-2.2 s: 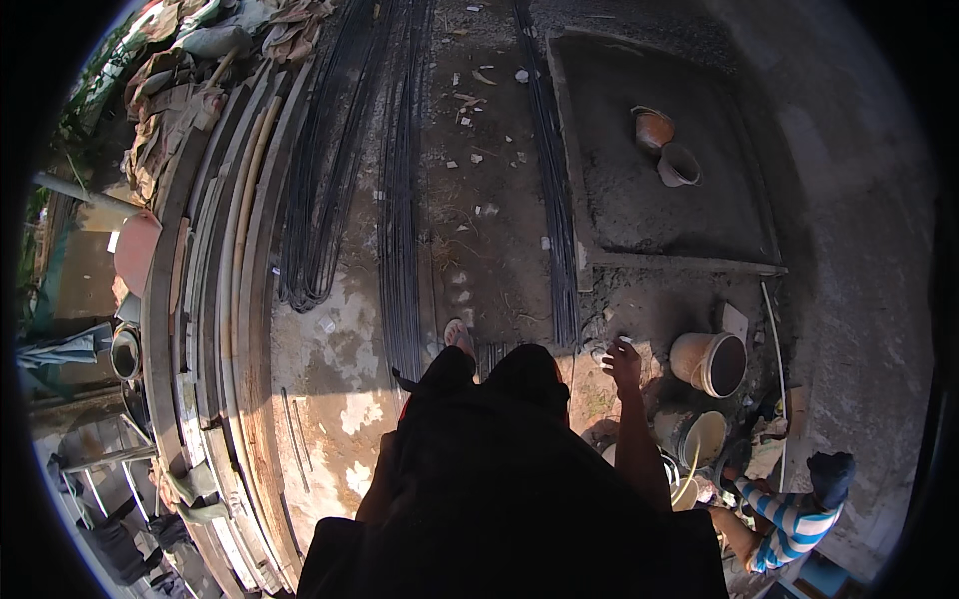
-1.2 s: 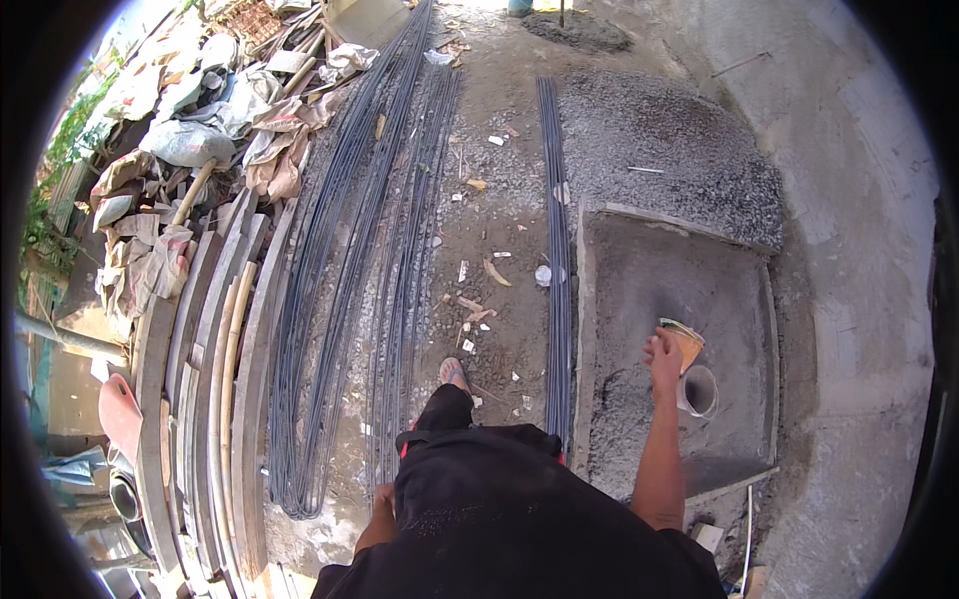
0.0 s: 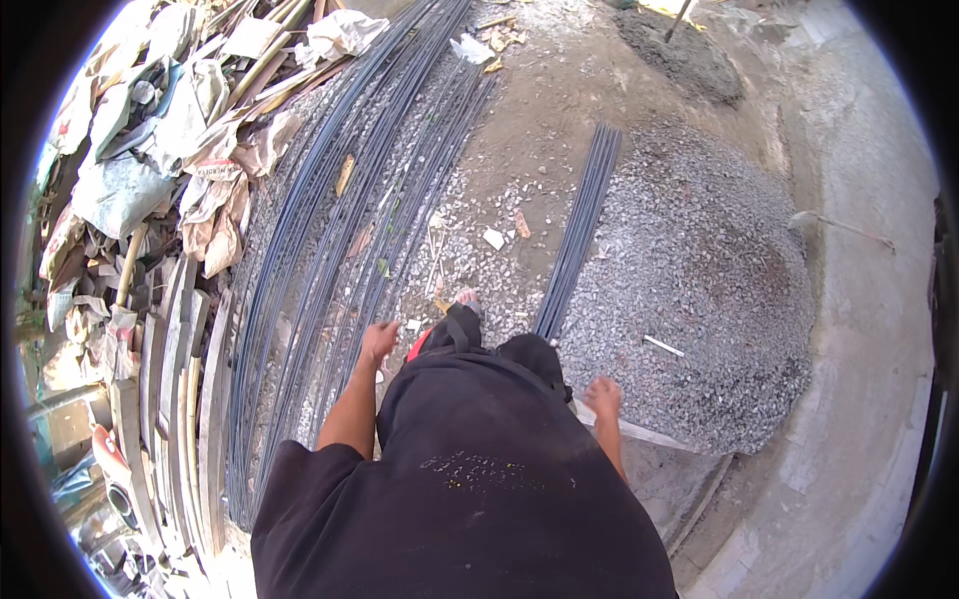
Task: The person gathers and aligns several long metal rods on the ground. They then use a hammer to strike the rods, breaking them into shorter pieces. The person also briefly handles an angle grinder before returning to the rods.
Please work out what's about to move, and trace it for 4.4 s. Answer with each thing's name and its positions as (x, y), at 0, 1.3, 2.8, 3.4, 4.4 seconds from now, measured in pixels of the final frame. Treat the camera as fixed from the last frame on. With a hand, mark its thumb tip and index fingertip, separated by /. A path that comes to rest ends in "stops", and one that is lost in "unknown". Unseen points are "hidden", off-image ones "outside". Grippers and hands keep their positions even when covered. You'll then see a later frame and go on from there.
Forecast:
white plastic bag: (472, 49) (472, 49) (470, 47) (474, 20) (488, 18)
left hand: (396, 325)/(395, 332) (489, 103)/(492, 113) (445, 98)/(440, 96) (480, 102)/(474, 103) (449, 96)/(443, 98)
right hand: (600, 379)/(602, 374) (627, 77)/(628, 79) (476, 39)/(479, 41) (480, 21)/(481, 23) (503, 21)/(503, 14)

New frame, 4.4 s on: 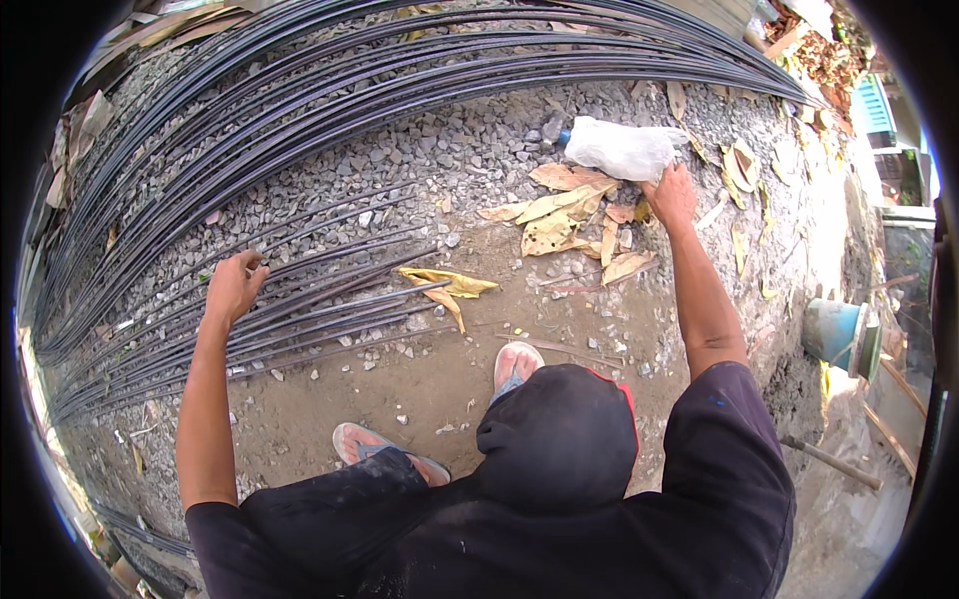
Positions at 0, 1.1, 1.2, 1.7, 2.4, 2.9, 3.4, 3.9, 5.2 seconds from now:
white plastic bag: (622, 148) (681, 97) stops
bunch of long metal rods: (277, 307) (243, 332) (246, 330) (242, 328) (212, 337) (209, 333) (210, 341) (191, 343) (228, 375)
left hand: (265, 270)/(259, 259) (327, 302)/(317, 286) (333, 312)/(322, 300) (348, 332)/(327, 309) (273, 302)/(258, 294) (273, 298)/(256, 277) (284, 283)/(266, 296) (271, 305)/(245, 280) (216, 375)/(194, 373)
right hand: (650, 184)/(669, 172) (411, 266)/(409, 251) (411, 270)/(415, 258) (395, 243)/(386, 237) (354, 279)/(362, 272) (347, 287)/(358, 284) (369, 291)/(373, 285) (318, 214)/(334, 217) (267, 372)/(293, 368)

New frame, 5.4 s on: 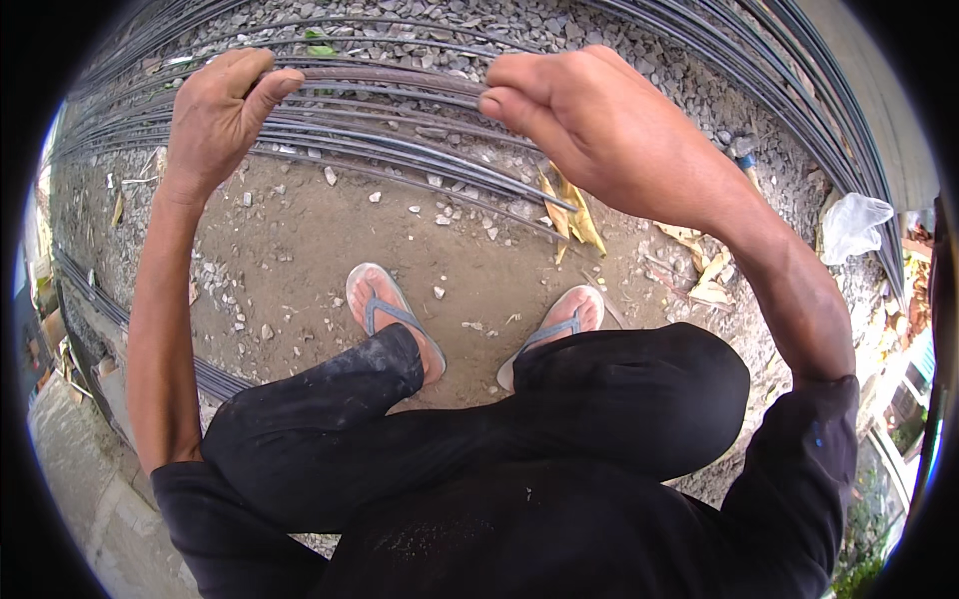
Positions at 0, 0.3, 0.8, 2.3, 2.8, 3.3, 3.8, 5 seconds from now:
bunch of long metal rods: (307, 75) (297, 134) (334, 80) (337, 149) (276, 138) (280, 140) (320, 126) (320, 126)
left hand: (293, 92)/(249, 96) (289, 125)/(255, 128) (315, 101)/(288, 76) (337, 154)/(297, 138) (448, 179)/(384, 160) (403, 164)/(358, 149) (425, 165)/(412, 152) (449, 141)/(430, 104)
right hand: (491, 114)/(516, 129) (420, 145)/(454, 156) (499, 118)/(527, 128) (380, 163)/(408, 189) (540, 197)/(553, 220) (471, 170)/(477, 179) (589, 135)/(580, 136) (531, 134)/(544, 122)

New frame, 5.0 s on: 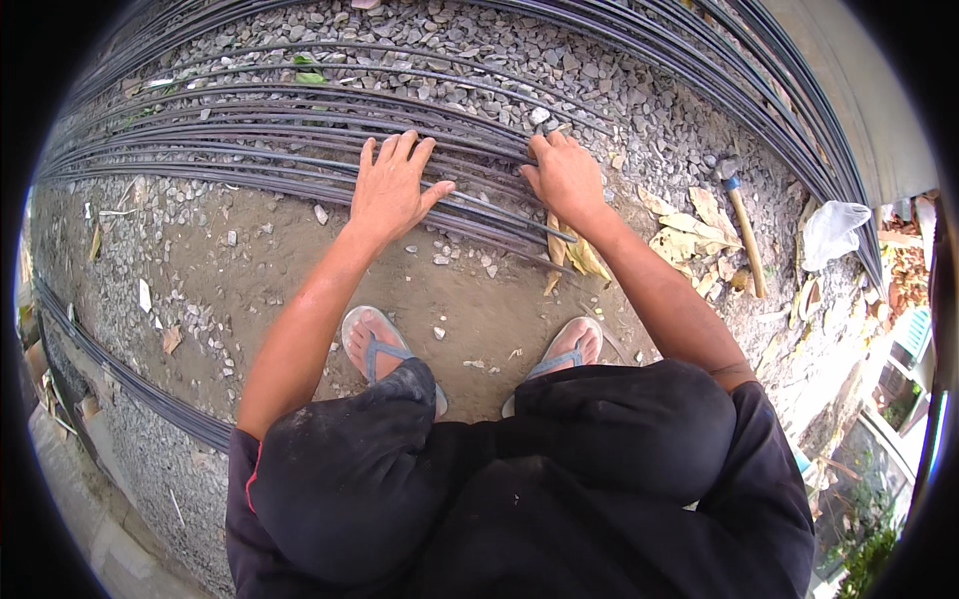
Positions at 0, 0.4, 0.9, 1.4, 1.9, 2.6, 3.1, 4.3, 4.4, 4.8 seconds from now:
long dark metal rod: hidden hidden hidden hidden hidden hidden (296, 172) (307, 268) (336, 231) hidden
left hand: (448, 177)/(426, 138) (443, 170)/(422, 150) (437, 170)/(419, 155) (434, 172)/(421, 149) (427, 161)/(421, 137) (428, 162)/(409, 134) (162, 160)/(185, 146) (148, 214)/(157, 232) (185, 190)/(200, 194) (357, 188)/(356, 173)
right hand: (528, 168)/(541, 155) (533, 166)/(539, 158) (518, 187)/(508, 150) (507, 171)/(503, 159) (513, 172)/(507, 161) (489, 144)/(498, 136) (407, 204)/(426, 220) (492, 300)/(499, 294) (487, 249)/(507, 254) (605, 142)/(602, 137)

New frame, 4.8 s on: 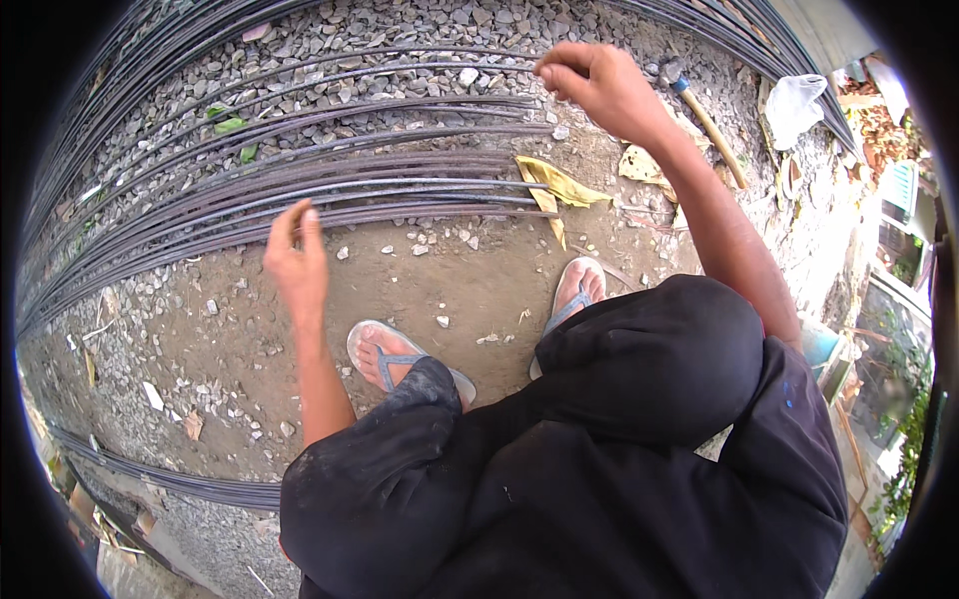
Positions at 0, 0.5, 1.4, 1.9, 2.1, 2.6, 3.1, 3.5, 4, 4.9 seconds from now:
long grey metal rod: hidden hidden (293, 239) (281, 236) (300, 283) (386, 273) (319, 255) (284, 233) hidden hidden
left hand: (312, 212)/(306, 198) (410, 232)/(399, 210) (398, 226)/(380, 224) (384, 214)/(364, 229) (269, 228)/(256, 269) (317, 219)/(316, 273) (256, 215)/(255, 256) (364, 215)/(355, 206) (399, 224)/(356, 227) (402, 187)/(375, 166)
right hand: (543, 80)/(537, 77) (517, 215)/(511, 208) (453, 227)/(449, 219) (412, 229)/(432, 247) (398, 276)/(417, 289) (533, 261)/(535, 268) (435, 243)/(447, 248) (476, 191)/(472, 179) (474, 217)/(486, 216) (470, 158)/(490, 166)

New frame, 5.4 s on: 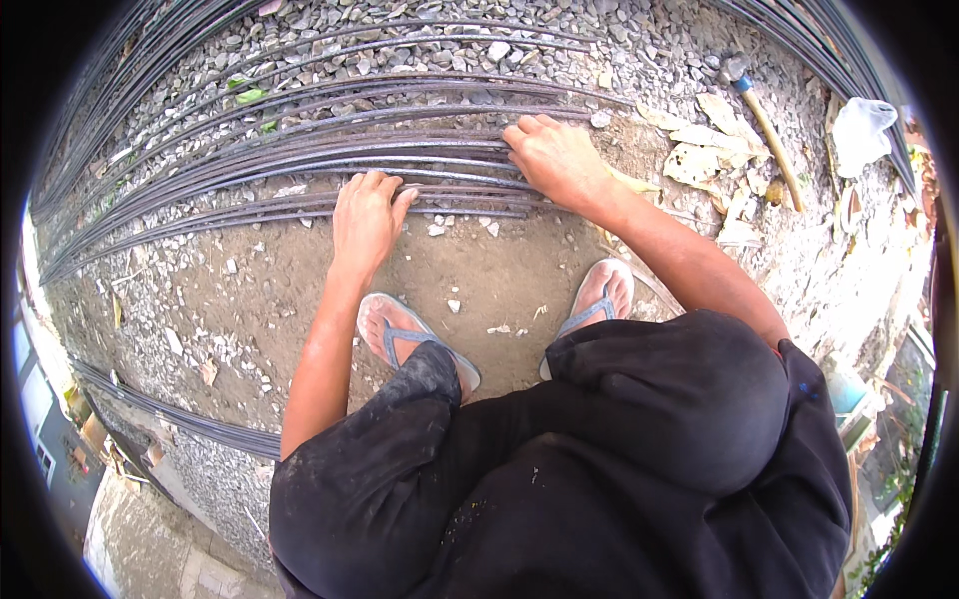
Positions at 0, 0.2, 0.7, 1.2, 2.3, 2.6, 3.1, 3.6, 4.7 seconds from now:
wooden-handled hammer: (767, 130) (767, 130) (767, 130) (767, 130) (746, 141) (763, 192) (762, 246) (745, 303) (748, 291)
long rusty metal rod: hidden hidden (270, 256) (274, 231) hidden hidden hidden hidden hidden
large yellow dry leaf: (634, 183) (634, 183) (634, 183) (634, 183) (634, 183) (634, 183) (659, 167) hidden hidden
narrow dry leaf: (583, 204) (583, 204) (583, 204) (583, 204) (583, 204) (583, 204) (583, 204) (589, 234) (748, 202)
left hand: (413, 194)/(399, 185) (415, 194)/(390, 193) (400, 265)/(359, 257) (411, 230)/(372, 223) (397, 160)/(384, 128) (463, 213)/(452, 171) (640, 180)/(639, 138) (610, 234)/(634, 203) (746, 196)/(760, 155)
right hand: (513, 150)/(519, 139) (499, 168)/(501, 141) (444, 259)/(469, 268) (476, 227)/(489, 228) (729, 135)/(736, 146) (740, 182)/(738, 182) (739, 227)/(734, 232) (720, 291)/(717, 297) (720, 285)/(723, 280)

